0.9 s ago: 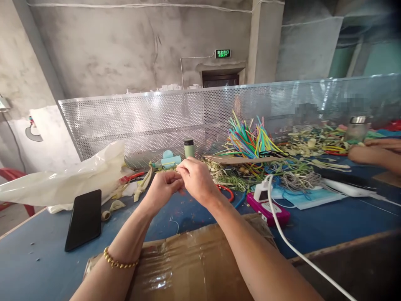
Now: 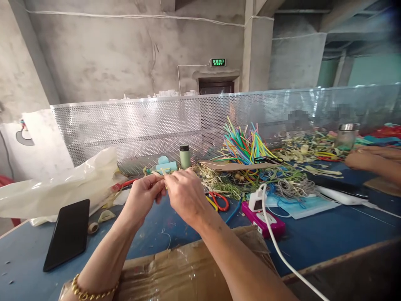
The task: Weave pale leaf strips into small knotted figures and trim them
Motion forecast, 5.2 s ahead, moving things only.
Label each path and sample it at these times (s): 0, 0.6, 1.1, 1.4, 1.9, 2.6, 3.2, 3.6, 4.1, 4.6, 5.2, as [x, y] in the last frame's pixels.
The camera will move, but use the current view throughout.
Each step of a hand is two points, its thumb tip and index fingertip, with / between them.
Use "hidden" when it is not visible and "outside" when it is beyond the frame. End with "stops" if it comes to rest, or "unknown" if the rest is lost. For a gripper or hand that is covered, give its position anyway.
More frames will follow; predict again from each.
thin pale leaf strip: [163, 174] [160, 178] [173, 175] [174, 181] [177, 190] [170, 183] [165, 181] [163, 179] [161, 178] [165, 179] [164, 179]
left hand: [168, 182]/[165, 192] [166, 189]/[165, 198] [171, 185]/[175, 188] [179, 197]/[178, 204] [174, 189]/[173, 196] [169, 182]/[170, 189] [165, 179]/[165, 184] [163, 177]/[163, 182] [162, 179]/[161, 183] [161, 178]/[161, 178] [162, 180]/[162, 180]
right hand: [168, 182]/[166, 187] [163, 180]/[161, 182] [172, 174]/[172, 183] [177, 187]/[175, 189] [203, 162]/[206, 166] [216, 175]/[214, 177] [185, 175]/[186, 176] [187, 151]/[192, 155] [183, 165]/[183, 168] [176, 181]/[177, 186] [177, 170]/[176, 174]

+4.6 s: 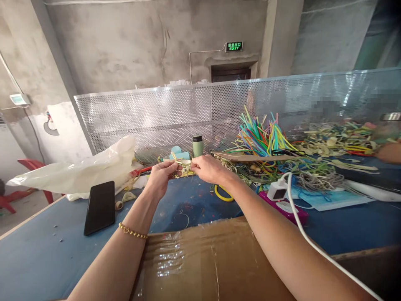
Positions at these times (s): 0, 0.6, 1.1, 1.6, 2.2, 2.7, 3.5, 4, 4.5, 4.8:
thin pale leaf strip: [184, 166] [183, 166] [177, 180] [174, 184] [172, 188] [171, 188] [170, 192] [170, 192] [170, 192] hidden
left hand: [181, 164]/[180, 165] [181, 166]/[180, 166] [174, 182]/[174, 184] unknown
right hand: [194, 168]/[194, 173] [195, 158]/[193, 162] [225, 157]/[222, 159] [226, 173]/[226, 170] [220, 167]/[219, 167] [219, 149]/[218, 149] [188, 168]/[184, 160] [196, 170]/[194, 173] [218, 156]/[216, 159] [231, 182]/[227, 181]

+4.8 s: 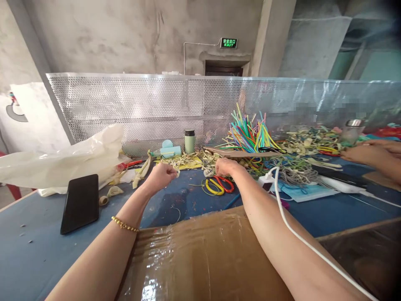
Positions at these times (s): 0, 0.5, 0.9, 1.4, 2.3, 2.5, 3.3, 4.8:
wide pale leaf strip: hidden [205, 168] [185, 169] [180, 167] [174, 159] [173, 158] [178, 162] [180, 162]
left hand: [177, 176]/[173, 181] [182, 173]/[182, 176] [188, 171]/[188, 167] [182, 171]/[184, 170] [180, 158]/[181, 159] [182, 157]/[181, 160] [181, 157]/[180, 157] [185, 165]/[175, 172]
right hand: [222, 176]/[218, 175] [198, 156]/[198, 158] [178, 163]/[178, 163] [177, 174]/[185, 180] [178, 167]/[177, 166] [170, 165]/[177, 166] [177, 167]/[182, 171] [181, 160]/[184, 158]

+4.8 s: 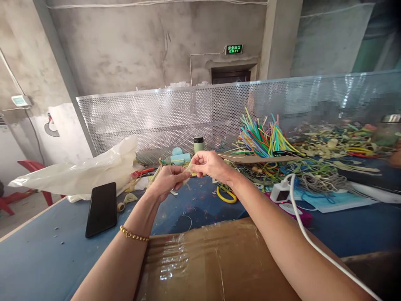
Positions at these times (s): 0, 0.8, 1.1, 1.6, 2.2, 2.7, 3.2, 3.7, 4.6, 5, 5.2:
wide pale leaf strip: [189, 171] [191, 162] [190, 163] [189, 165] [201, 195] [199, 194] [198, 193] [204, 200] [198, 194] stops
left hand: [194, 173]/[184, 180] [189, 167]/[185, 171] [189, 165]/[184, 171] [184, 165]/[181, 167] [188, 192]/[192, 191] [195, 189]/[197, 189] [196, 203]/[205, 198] [207, 205]/[202, 201] [198, 198]/[199, 203] [194, 202]/[197, 210] [195, 202]/[198, 210]
right hand: [190, 169]/[193, 166] [196, 154]/[203, 155] [194, 157]/[199, 158] [196, 159]/[199, 160] [209, 200]/[211, 199] [208, 202]/[210, 203] unknown

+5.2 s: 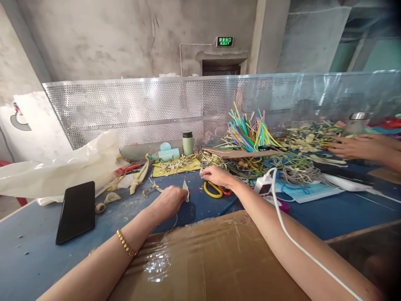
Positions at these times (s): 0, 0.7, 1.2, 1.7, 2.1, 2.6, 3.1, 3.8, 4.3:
scissors with yellow and red handles: [215, 189] [215, 189] [215, 189] [215, 189] [215, 189] [215, 189] [215, 189] [215, 186] [207, 172]
right hand: [203, 179]/[200, 181] [200, 170]/[201, 171] [223, 165]/[227, 168] unknown

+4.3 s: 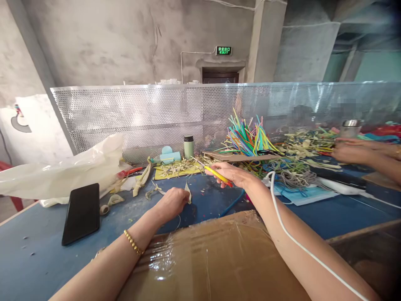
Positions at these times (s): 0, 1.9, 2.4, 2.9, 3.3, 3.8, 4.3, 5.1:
wide pale leaf strip: [188, 193] [185, 196] [184, 195] [183, 194] [182, 194] [182, 200] [183, 201] [178, 195]
scissors with yellow and red handles: [216, 174] [222, 196] [216, 197] [216, 199] [213, 199] [215, 196] [215, 190] [217, 187]
left hand: [183, 201]/[188, 206] [174, 202]/[182, 206] [174, 201]/[180, 206] [174, 202]/[181, 206] [173, 203]/[180, 208] [174, 202]/[181, 207] stops
right hand: [205, 173]/[209, 177] [207, 196]/[226, 205] [201, 201]/[216, 204] [204, 201]/[213, 204] [200, 201]/[209, 203] [201, 199]/[209, 197] [208, 182]/[209, 180] [182, 200]/[182, 194]

